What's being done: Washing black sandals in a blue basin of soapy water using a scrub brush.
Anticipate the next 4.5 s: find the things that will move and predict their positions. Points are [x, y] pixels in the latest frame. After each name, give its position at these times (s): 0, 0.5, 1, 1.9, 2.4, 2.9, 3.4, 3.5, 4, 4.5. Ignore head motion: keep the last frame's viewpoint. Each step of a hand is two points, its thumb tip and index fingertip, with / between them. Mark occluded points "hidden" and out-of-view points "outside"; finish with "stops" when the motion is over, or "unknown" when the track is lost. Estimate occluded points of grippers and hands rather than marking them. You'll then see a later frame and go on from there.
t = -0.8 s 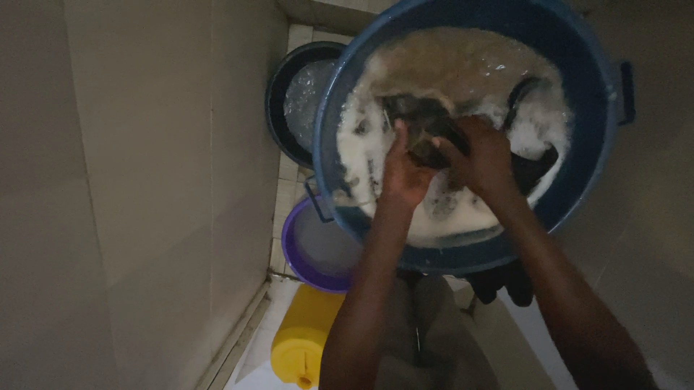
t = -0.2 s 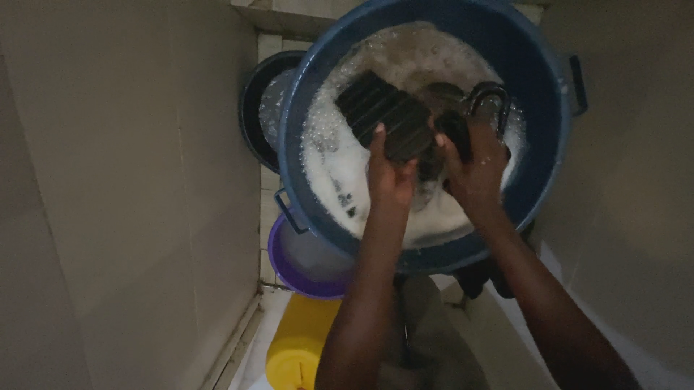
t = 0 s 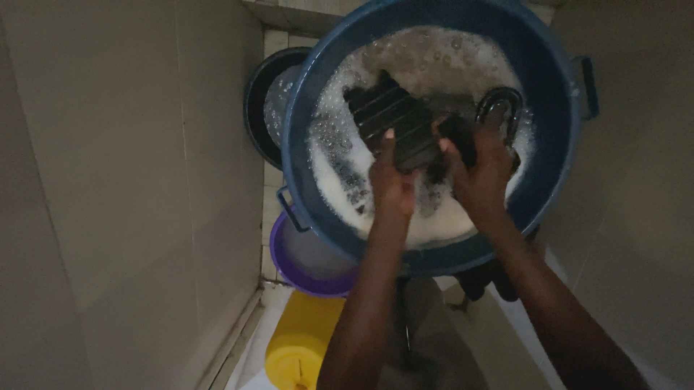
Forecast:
black Louis Vuitton slide sandal: [393, 121] [380, 136] [374, 147] [372, 147] [348, 147] [375, 126] [408, 90] [410, 116] [358, 141] [369, 158]
scrub brush with red bristles: [457, 139] [448, 47] [399, 90] [415, 60] [400, 118] [395, 172] [552, 29] [515, 31] [405, 67] [374, 132]
left hand: [389, 124]/[396, 126] [374, 175]/[370, 163] [364, 171]/[347, 146] [348, 196]/[340, 174] [328, 186]/[328, 165] [368, 146]/[372, 155] [332, 111]/[339, 83] [355, 137]/[373, 133] [338, 161]/[350, 149] [341, 155]/[360, 149]
right hand: [446, 136]/[459, 123] [443, 57]/[441, 56] [384, 102]/[389, 89] [409, 62]/[409, 69] [406, 101]/[403, 90] [397, 183]/[388, 142] [480, 61]/[548, 9] [458, 59]/[484, 17] [402, 86]/[411, 79] [370, 124]/[379, 114]

